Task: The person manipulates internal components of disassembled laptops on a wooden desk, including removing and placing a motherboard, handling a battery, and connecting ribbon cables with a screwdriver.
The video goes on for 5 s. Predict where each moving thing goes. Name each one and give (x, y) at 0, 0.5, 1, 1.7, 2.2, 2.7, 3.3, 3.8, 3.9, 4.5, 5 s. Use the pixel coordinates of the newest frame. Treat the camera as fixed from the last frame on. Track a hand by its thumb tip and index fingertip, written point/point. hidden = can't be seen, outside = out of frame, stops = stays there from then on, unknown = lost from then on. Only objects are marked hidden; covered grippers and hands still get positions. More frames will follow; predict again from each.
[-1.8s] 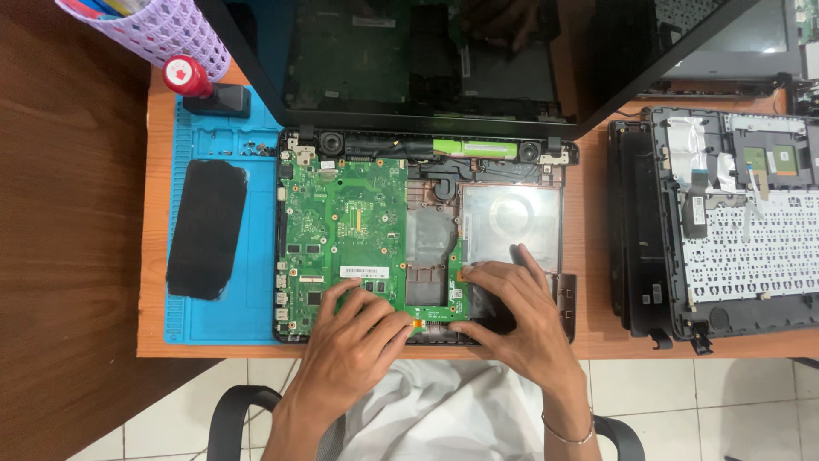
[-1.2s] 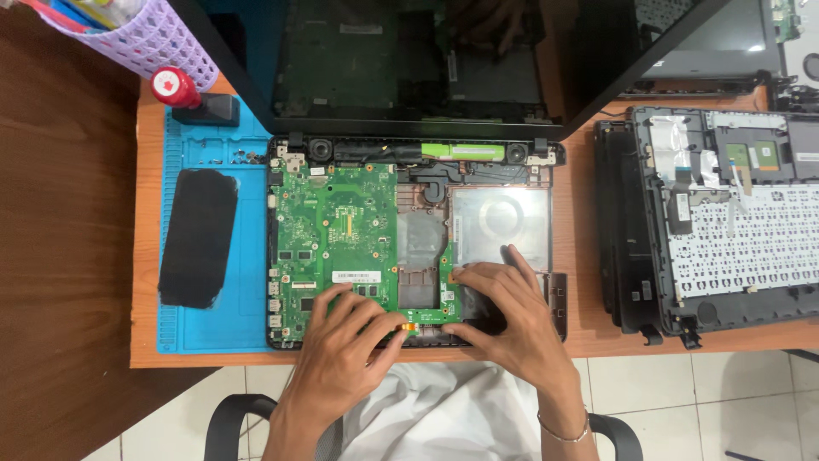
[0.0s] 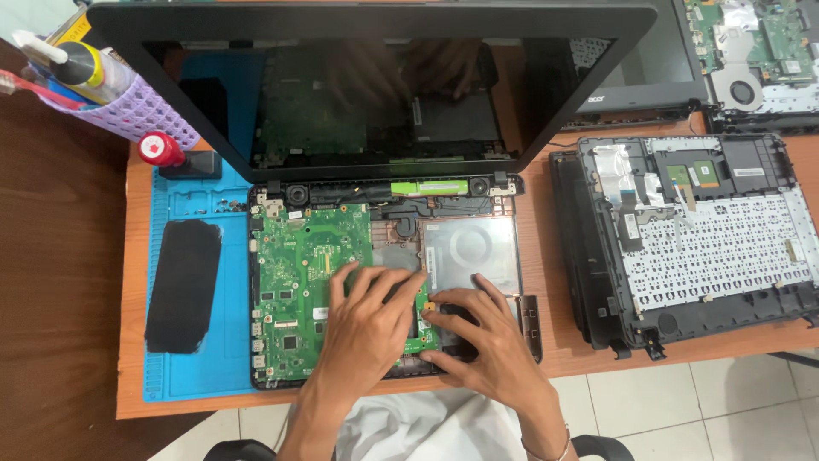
short orange ribbon cable: (389, 361) (389, 361) (389, 361) (389, 361) (377, 363) stops
left hand: (407, 306)/(419, 274) (409, 305)/(422, 281) (411, 307)/(421, 284) (357, 332)/(362, 317) (354, 365)/(354, 354) (353, 362)/(352, 353) (356, 365)/(353, 355) (357, 366)/(356, 358) stops
right hand: (424, 362)/(427, 318) (427, 361)/(428, 318) (425, 358)/(426, 327) (425, 350)/(420, 333) (385, 372)/(387, 363) (380, 374)/(378, 362) (380, 372)/(380, 361) (382, 369)/(381, 360) (382, 370)/(382, 357) (390, 379)/(384, 348) (388, 375)/(381, 347)

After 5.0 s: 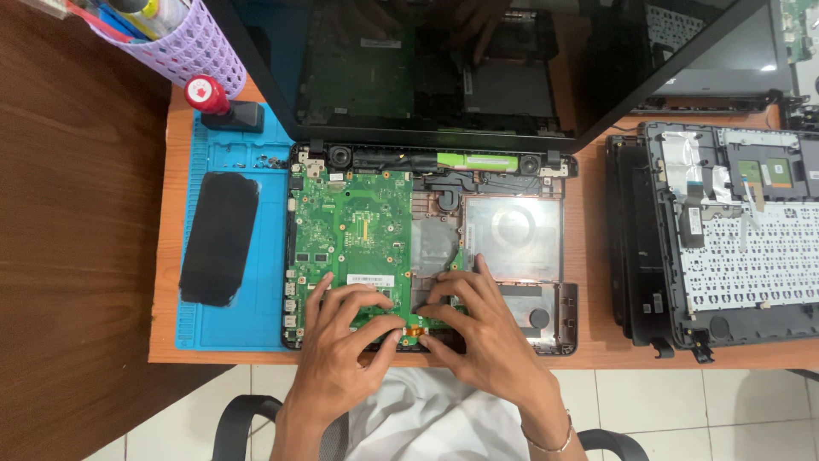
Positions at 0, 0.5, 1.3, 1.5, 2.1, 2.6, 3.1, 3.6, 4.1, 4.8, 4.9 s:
right hand: (426, 345)/(421, 316) (422, 348)/(421, 322) (418, 344)/(420, 333) (419, 343)/(419, 331) (419, 342)/(419, 332) (422, 344)/(422, 333) (423, 342)/(421, 332) (423, 342)/(423, 331) (433, 341)/(431, 333) stops

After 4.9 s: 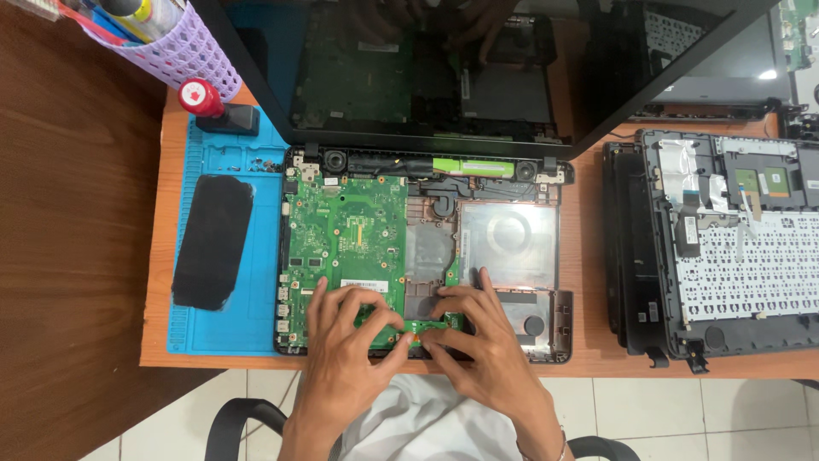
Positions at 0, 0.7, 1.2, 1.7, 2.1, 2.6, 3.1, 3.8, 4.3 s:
right hand: (429, 347)/(428, 340) (428, 360)/(416, 345) (429, 363)/(413, 346) (431, 364)/(411, 345) (425, 352)/(415, 336) (421, 357)/(412, 339) (426, 362)/(413, 343) (460, 336)/(455, 312) (465, 334)/(467, 302)

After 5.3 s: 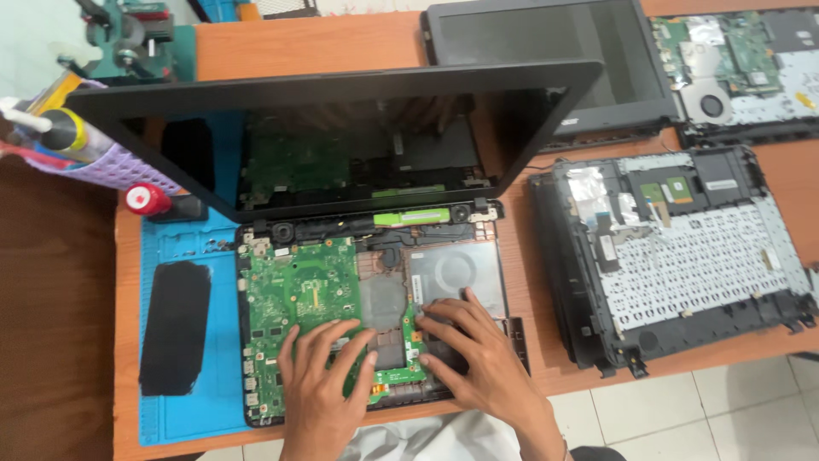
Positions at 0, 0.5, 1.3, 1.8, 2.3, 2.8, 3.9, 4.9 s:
small white-labelled Wi-Fi card: hidden hidden hidden (783, 269) (776, 267) (763, 268) (563, 288) (356, 282)
left hand: (372, 358)/(368, 333) (398, 327)/(392, 323) (593, 290)/(591, 284) (719, 268)/(718, 257) (740, 262)/(739, 247) (740, 269)/(747, 247) (557, 277)/(550, 264) (294, 298)/(297, 287)
right hand: (423, 359)/(419, 320) (477, 337)/(479, 295) (720, 313)/(732, 292) (774, 281)/(793, 275) (771, 273)/(784, 271) (755, 274)/(775, 272) (570, 303)/(570, 259) (362, 300)/(367, 270)

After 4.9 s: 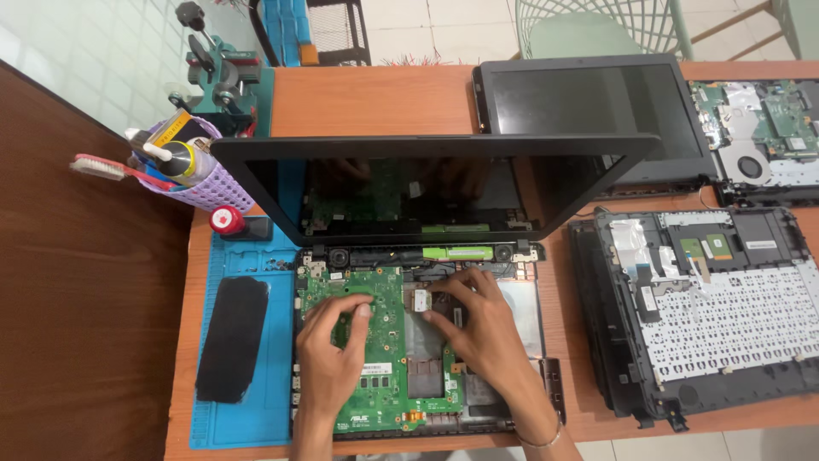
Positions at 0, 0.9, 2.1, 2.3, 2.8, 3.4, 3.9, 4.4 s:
right hand: (427, 318)/(434, 291) (415, 311)/(422, 284) (417, 307)/(418, 284) (418, 307)/(422, 282) (419, 309)/(420, 285) (414, 307)/(415, 283) stops

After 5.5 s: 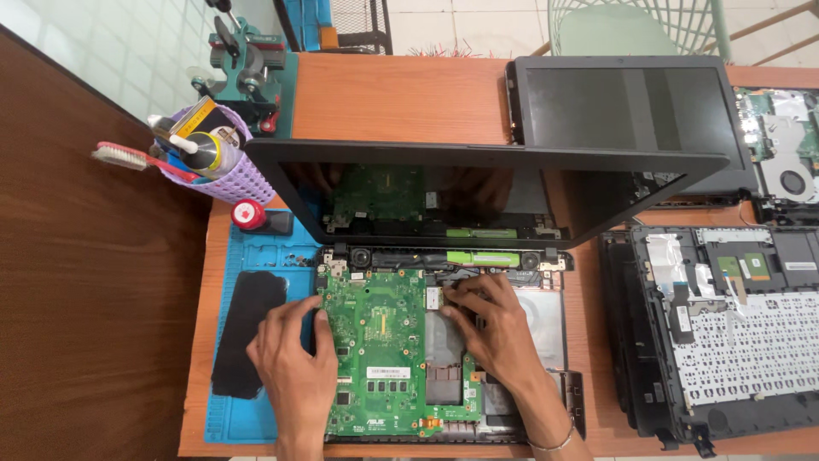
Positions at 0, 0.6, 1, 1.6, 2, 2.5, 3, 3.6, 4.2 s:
black ASUS laptop lid with screen: (467, 196) (467, 196) (467, 196) (467, 196) (467, 196) (467, 196) (467, 196) (462, 281) (439, 327)
left hand: (322, 316)/(314, 301) (322, 319)/(314, 302) (325, 319)/(317, 302) (335, 319)/(328, 300) (345, 307)/(340, 309) (336, 295)/(328, 294) (285, 197)/(245, 136) (234, 324)/(223, 311) (263, 422)/(272, 408)
right hand: (443, 312)/(443, 291) (442, 308)/(443, 297) (441, 312)/(441, 300) (442, 313)/(442, 299) (479, 299)/(488, 290) (509, 299)/(518, 288) (626, 234)/(738, 177) (727, 327)/(692, 324) (616, 399)/(615, 385)

